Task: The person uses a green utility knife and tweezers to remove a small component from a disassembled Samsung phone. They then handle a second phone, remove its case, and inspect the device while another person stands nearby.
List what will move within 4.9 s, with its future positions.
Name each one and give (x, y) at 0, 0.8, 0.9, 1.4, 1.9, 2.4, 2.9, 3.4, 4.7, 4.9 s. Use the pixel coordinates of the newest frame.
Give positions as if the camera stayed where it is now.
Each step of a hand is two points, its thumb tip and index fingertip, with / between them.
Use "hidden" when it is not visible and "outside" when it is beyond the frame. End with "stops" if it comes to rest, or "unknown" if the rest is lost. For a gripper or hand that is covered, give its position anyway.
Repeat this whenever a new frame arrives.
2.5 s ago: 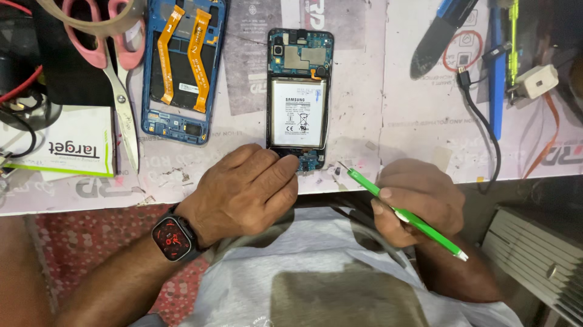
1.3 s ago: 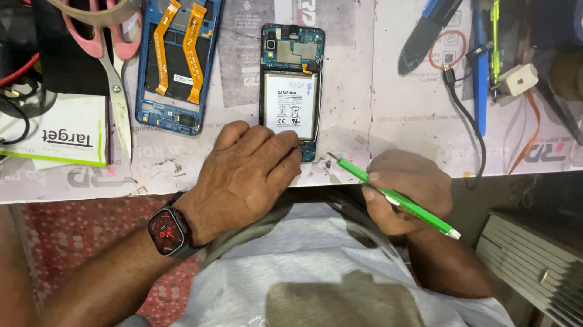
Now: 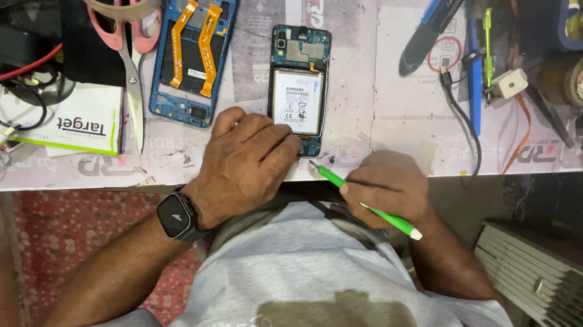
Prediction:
green utility knife: (367, 200) (356, 198) (356, 197) (372, 202) (398, 176) (401, 170) (414, 160) (406, 160) (367, 142) (363, 143)
small blue circuit board: (308, 145) (307, 146) (307, 145) (307, 145) (308, 142) (304, 131) (308, 125) (307, 122) stops
left hand: (290, 155)/(296, 139) (292, 158)/(293, 141) (296, 163)/(295, 142) (289, 157)/(295, 145) (293, 155)/(298, 144) (297, 142)/(295, 135) (293, 128)/(294, 112) (294, 123)/(295, 110) (291, 127)/(290, 115) (292, 129)/(289, 115)
right hand: (345, 184)/(345, 187) (334, 191)/(335, 185) (335, 193)/(333, 184) (347, 187)/(351, 185) (370, 168)/(379, 157) (372, 166)/(382, 151) (380, 149)/(382, 132) (367, 148)/(373, 131) (326, 121)/(333, 104) (324, 122)/(335, 108)

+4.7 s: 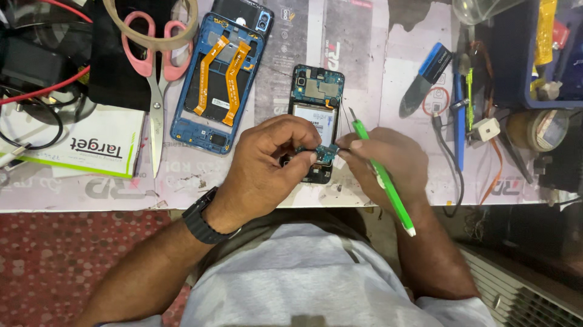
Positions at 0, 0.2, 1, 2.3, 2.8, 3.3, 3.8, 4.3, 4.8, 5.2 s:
green utility knife: (382, 176) (379, 177) (368, 178) (362, 178) (361, 178) (360, 176) (374, 173) stops

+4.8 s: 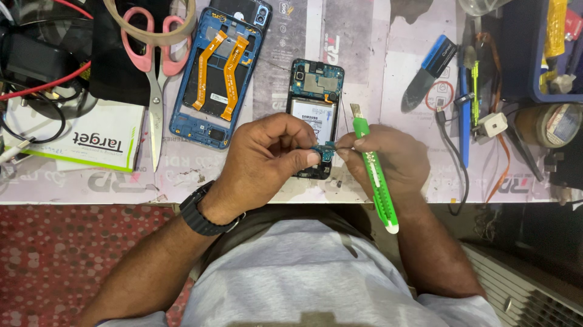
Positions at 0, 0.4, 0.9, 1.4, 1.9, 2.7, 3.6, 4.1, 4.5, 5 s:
green utility knife: (375, 172) (375, 171) (376, 172) (375, 171) (393, 173) (363, 217) (389, 209) (363, 213) (361, 211) (357, 210)
right hand: (344, 152)/(357, 141) (344, 150)/(359, 141) (344, 148)/(360, 140) (343, 147)/(360, 140) (368, 161)/(372, 138) (340, 193)/(345, 185) (371, 193)/(391, 180) (342, 188)/(344, 191) (342, 185)/(341, 190) (334, 186)/(336, 190)

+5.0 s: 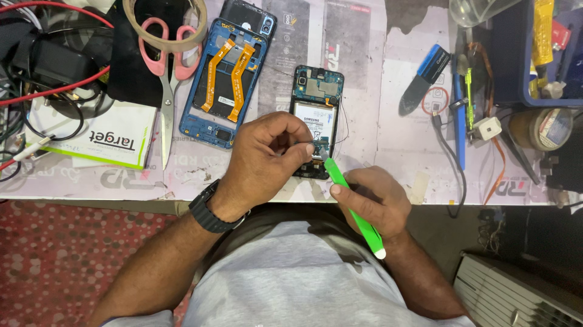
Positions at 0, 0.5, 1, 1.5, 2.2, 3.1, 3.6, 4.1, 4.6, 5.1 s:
green utility knife: (353, 206) (351, 205) (357, 205) (360, 203) (345, 205) (356, 206) (356, 203) (347, 204) stops
right hand: (331, 184)/(333, 186) (328, 188)/(332, 184) (340, 181)/(342, 179) (343, 177)/(347, 176) (332, 182)/(334, 180) (338, 178)/(346, 178) (340, 179)/(343, 176) (334, 181)/(335, 179) (329, 189)/(331, 184) (332, 186)/(334, 182)

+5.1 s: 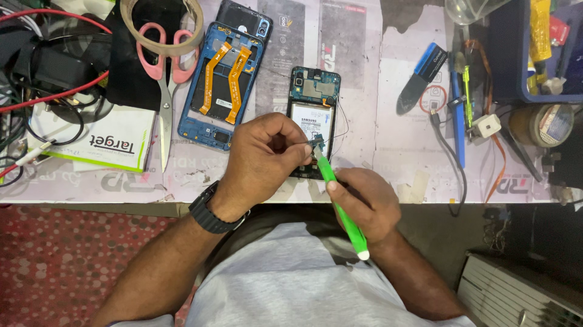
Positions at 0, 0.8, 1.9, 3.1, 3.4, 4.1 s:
green utility knife: (342, 205) (349, 206) (346, 204) (395, 152) (404, 118) (404, 118)
right hand: (329, 186)/(330, 181) (334, 181)/(337, 180) (332, 179)/(336, 176) (393, 135)/(399, 123) (347, 150)/(354, 144) (332, 143)/(335, 129)

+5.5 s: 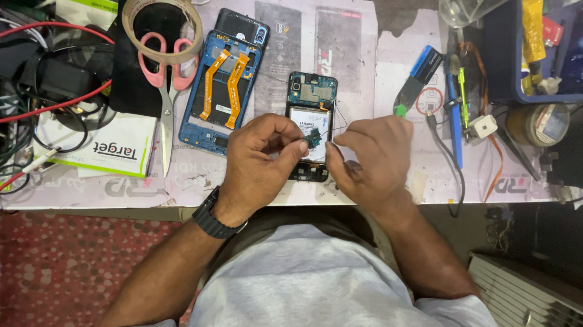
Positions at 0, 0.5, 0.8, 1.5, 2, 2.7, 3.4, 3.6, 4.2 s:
small blue circuit board: (312, 138) (317, 135) (310, 126) (313, 135) (313, 136) (318, 134) (316, 137) (312, 135) (307, 137)
metal tweezers: (518, 153) (518, 153) (518, 153) (518, 153) (518, 153) (518, 153) (382, 186) (368, 191) (348, 189)
left hand: (303, 145)/(297, 139) (308, 144)/(305, 126) (303, 134)/(306, 116) (306, 144)/(306, 127) (307, 144)/(306, 125) (312, 143)/(310, 126) (307, 143)/(308, 130) (305, 140)/(304, 127) (299, 147)/(299, 133)
right hand: (327, 145)/(339, 137) (365, 146)/(385, 127) (383, 138)/(402, 112) (369, 163)/(384, 155) (409, 163)/(421, 158) (538, 162)/(551, 148) (404, 200)/(387, 180) (351, 198)/(358, 178) (341, 184)/(347, 179)

